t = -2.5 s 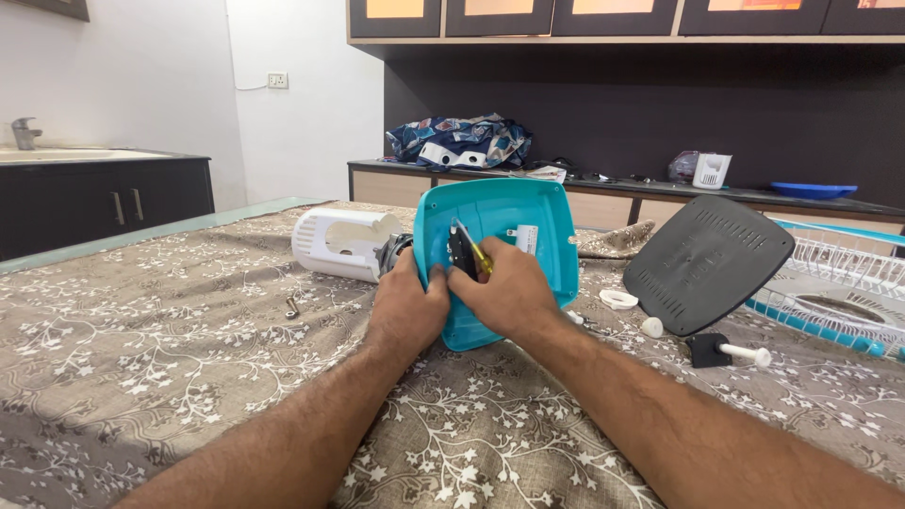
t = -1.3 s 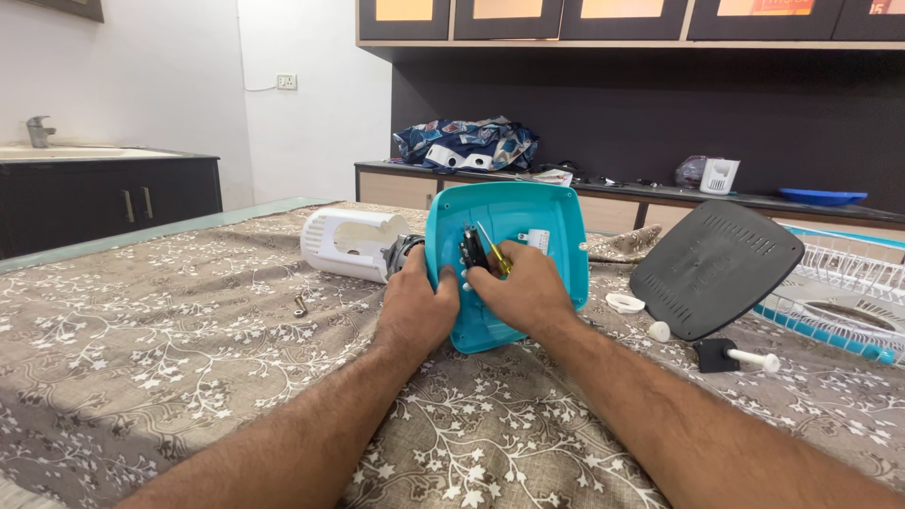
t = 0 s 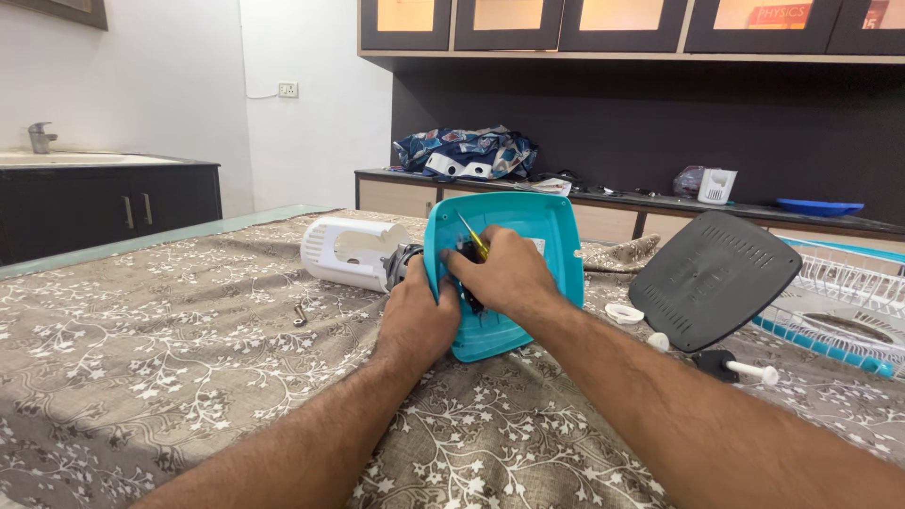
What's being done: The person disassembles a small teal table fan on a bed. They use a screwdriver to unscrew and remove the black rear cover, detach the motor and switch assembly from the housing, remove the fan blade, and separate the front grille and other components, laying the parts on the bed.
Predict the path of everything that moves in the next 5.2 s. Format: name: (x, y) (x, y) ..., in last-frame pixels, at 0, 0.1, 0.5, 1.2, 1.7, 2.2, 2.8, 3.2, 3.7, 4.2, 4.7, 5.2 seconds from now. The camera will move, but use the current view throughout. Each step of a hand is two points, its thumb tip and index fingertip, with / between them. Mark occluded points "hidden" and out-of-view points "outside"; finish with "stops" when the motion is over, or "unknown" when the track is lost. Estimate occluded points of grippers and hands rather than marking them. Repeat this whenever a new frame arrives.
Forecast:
yellow-handled screwdriver: (477, 240) (475, 233) (479, 231) (494, 247) (494, 255) (489, 255) (512, 251) (499, 246) (507, 246) (508, 261) (604, 254) (623, 256)
black switch assembly with white buttons: (468, 276) (468, 277) (472, 277) (474, 271) (474, 269) (474, 270) (481, 277) (476, 277) (477, 275) (484, 277) (590, 286) (613, 347)
left hand: (448, 280)/(431, 268) (447, 281)/(430, 269) (449, 278)/(431, 270) (452, 280)/(435, 274) (453, 280)/(436, 271) (451, 279)/(434, 272) (450, 281)/(437, 274) (450, 281)/(435, 273) (456, 291)/(439, 272) (454, 288)/(429, 259) (449, 289)/(433, 268) (444, 277)/(422, 252)
right hand: (446, 257)/(477, 259) (448, 254)/(475, 258) (455, 251)/(483, 260) (472, 273)/(492, 271) (469, 274)/(490, 280) (457, 273)/(489, 282) (475, 270)/(489, 270) (464, 269)/(488, 272) (476, 254)/(483, 267) (479, 283)/(492, 288) (588, 281)/(618, 294) (614, 263)/(605, 276)

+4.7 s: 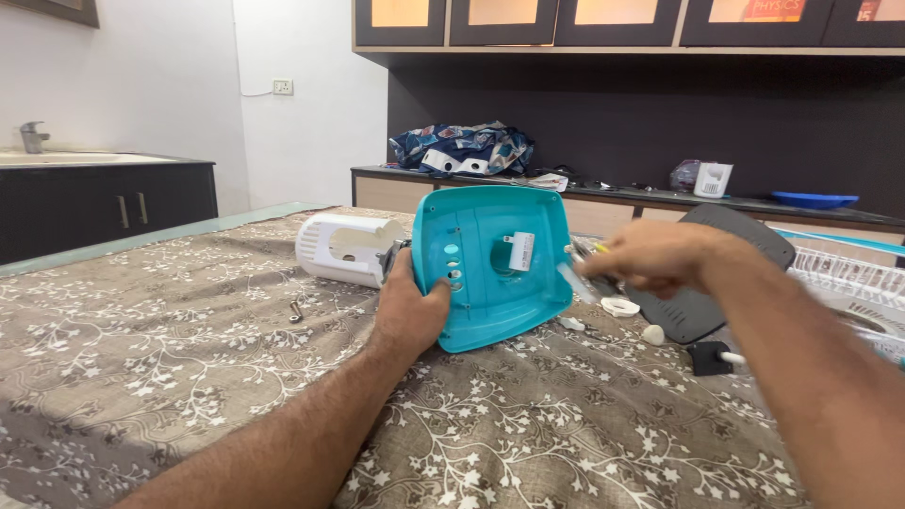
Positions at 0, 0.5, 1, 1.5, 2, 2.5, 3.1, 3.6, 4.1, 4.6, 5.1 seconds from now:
yellow-handled screwdriver: (597, 247) (616, 249) (538, 250) (528, 248) (525, 247) stops
black switch assembly with white buttons: (583, 279) (606, 338) stops
left hand: (443, 283)/(427, 263) (438, 271)/(416, 246) (497, 221)/(490, 194) (456, 246)/(475, 223) (456, 254)/(474, 241) (459, 255)/(476, 240) (463, 259)/(482, 241) (461, 259)/(481, 241) (460, 264)/(482, 245) stops
right hand: (581, 274)/(611, 287) (607, 256)/(598, 270) (539, 258)/(538, 270) (540, 251)/(542, 270) (540, 245)/(541, 270) (540, 246)/(540, 274) (532, 241)/(544, 278) (526, 253)/(538, 251) (527, 239)/(545, 273) (524, 245)/(544, 268) (522, 239)/(546, 276)

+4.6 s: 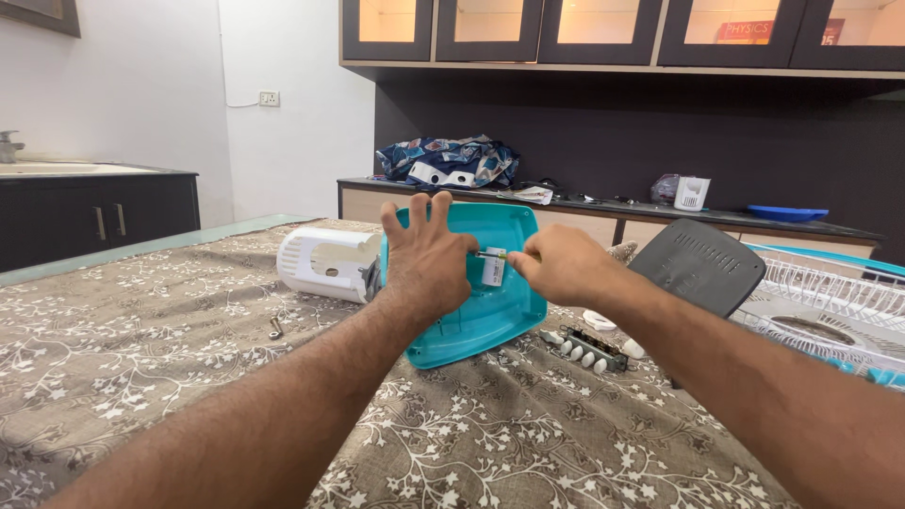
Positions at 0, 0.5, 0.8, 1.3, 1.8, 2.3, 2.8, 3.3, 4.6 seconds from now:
yellow-handled screwdriver: (509, 257) (505, 258) (502, 256) (506, 259) (501, 259) (504, 256) (496, 259) (504, 258) (491, 255)

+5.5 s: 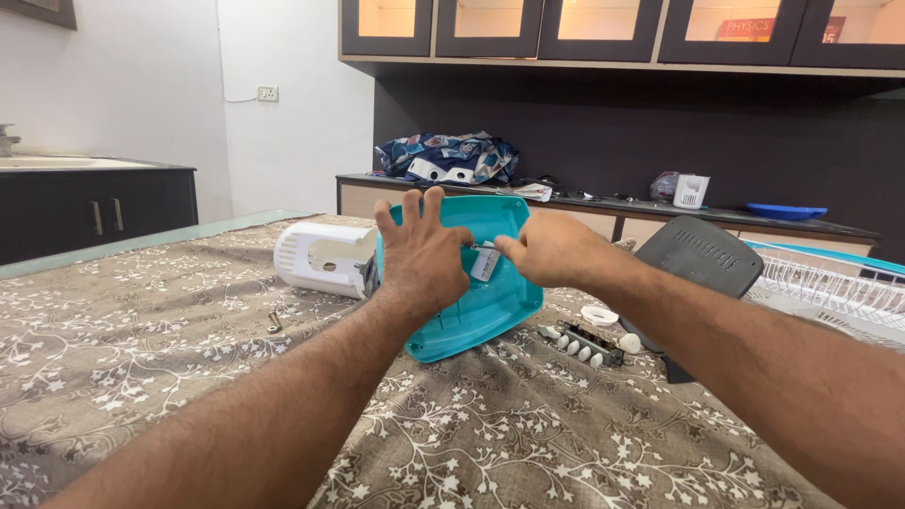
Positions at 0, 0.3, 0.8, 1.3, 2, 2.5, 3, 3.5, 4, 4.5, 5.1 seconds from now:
yellow-handled screwdriver: (495, 247) (502, 246) (502, 247) (498, 250) (495, 249) (488, 230) (477, 235) (479, 236) (482, 230) (483, 237) (482, 229)
left hand: (445, 275)/(461, 249) (445, 276)/(460, 248) (453, 271)/(461, 248) (450, 272)/(460, 249) (448, 274)/(461, 248) (447, 273)/(449, 258) (446, 275)/(444, 261) stops
right hand: (499, 243)/(533, 270) (492, 250)/(525, 256) (501, 243)/(533, 268) (497, 254)/(523, 261) (502, 255)/(520, 259) (476, 244)/(498, 251) (475, 246)/(489, 239) (474, 246)/(489, 245) (477, 241)/(491, 253) stops

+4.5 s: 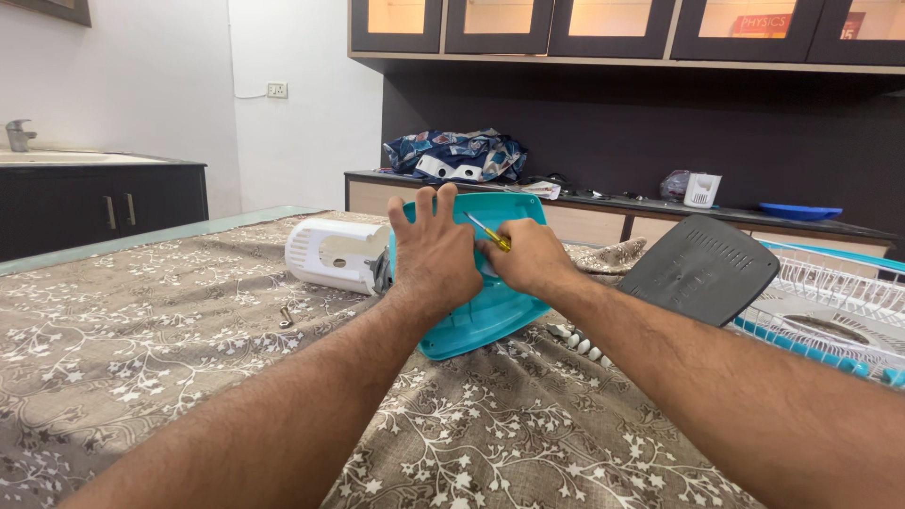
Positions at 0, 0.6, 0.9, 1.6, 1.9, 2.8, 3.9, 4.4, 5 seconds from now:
yellow-handled screwdriver: (492, 235) (491, 227) (495, 225) (492, 230) (494, 235) (525, 241) (574, 281) (632, 304) (581, 272)
small white capacitor: (488, 264) (487, 264) (485, 262) (484, 263) (489, 262) (501, 260) (515, 276) (511, 284) (515, 303)
left hand: (459, 269)/(453, 256) (456, 273)/(452, 260) (453, 273)/(450, 261) (463, 270)/(450, 258) (455, 272)/(449, 261) (488, 276)/(482, 244) (506, 295)/(492, 279) (500, 299)/(502, 273) (492, 295)/(506, 262)
right hand: (484, 243)/(499, 254) (482, 241)/(499, 251) (487, 237)/(500, 257) (483, 240)/(491, 272) (483, 250)/(500, 257) (508, 255)/(511, 269) (565, 296)/(578, 291) (626, 323)/(630, 335) (563, 288)/(568, 298)

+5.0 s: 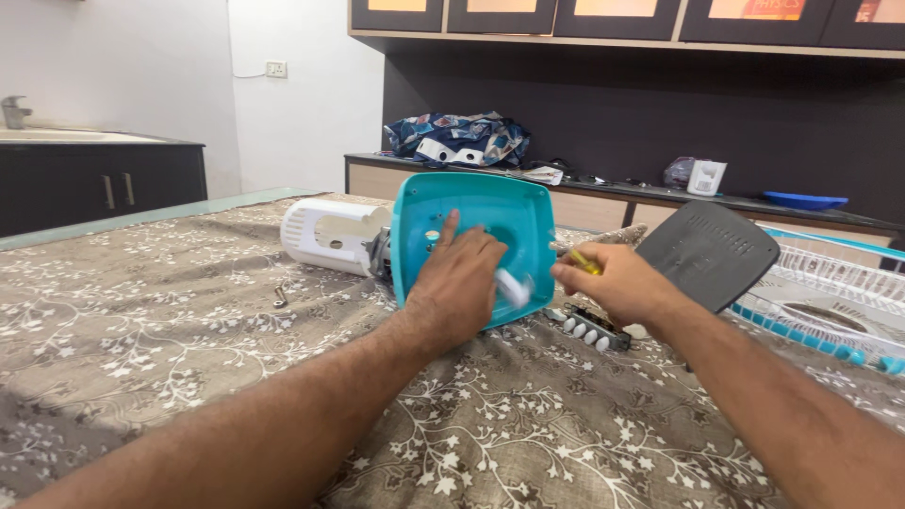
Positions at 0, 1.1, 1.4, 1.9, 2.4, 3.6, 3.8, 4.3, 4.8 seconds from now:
teal fan base and stand: (474, 252) (473, 255) (473, 254) (474, 252) (503, 219) (532, 238) stops
yellow-handled screwdriver: (578, 259) (521, 246) (517, 238) (550, 240) (549, 267) (586, 264) (556, 272) (553, 277) (547, 285)
small white capacitor: (512, 288) (508, 249) (485, 256) (510, 291) (531, 249) hidden hidden hidden hidden
left hand: (489, 280)/(505, 247) (419, 274)/(390, 239) (422, 276)/(390, 240) (427, 273)/(397, 250) (485, 232)/(448, 221) (437, 283)/(409, 290) (446, 298)/(423, 276) (357, 236)/(333, 219) (444, 290)/(424, 302)
right hand: (560, 274)/(565, 284) (503, 256)/(528, 253) (488, 244)/(498, 255) (530, 243)/(533, 265) (526, 268)/(526, 264) (564, 258)/(568, 276) (539, 271)/(537, 290) (538, 289)/(542, 292) (531, 294)/(533, 308)

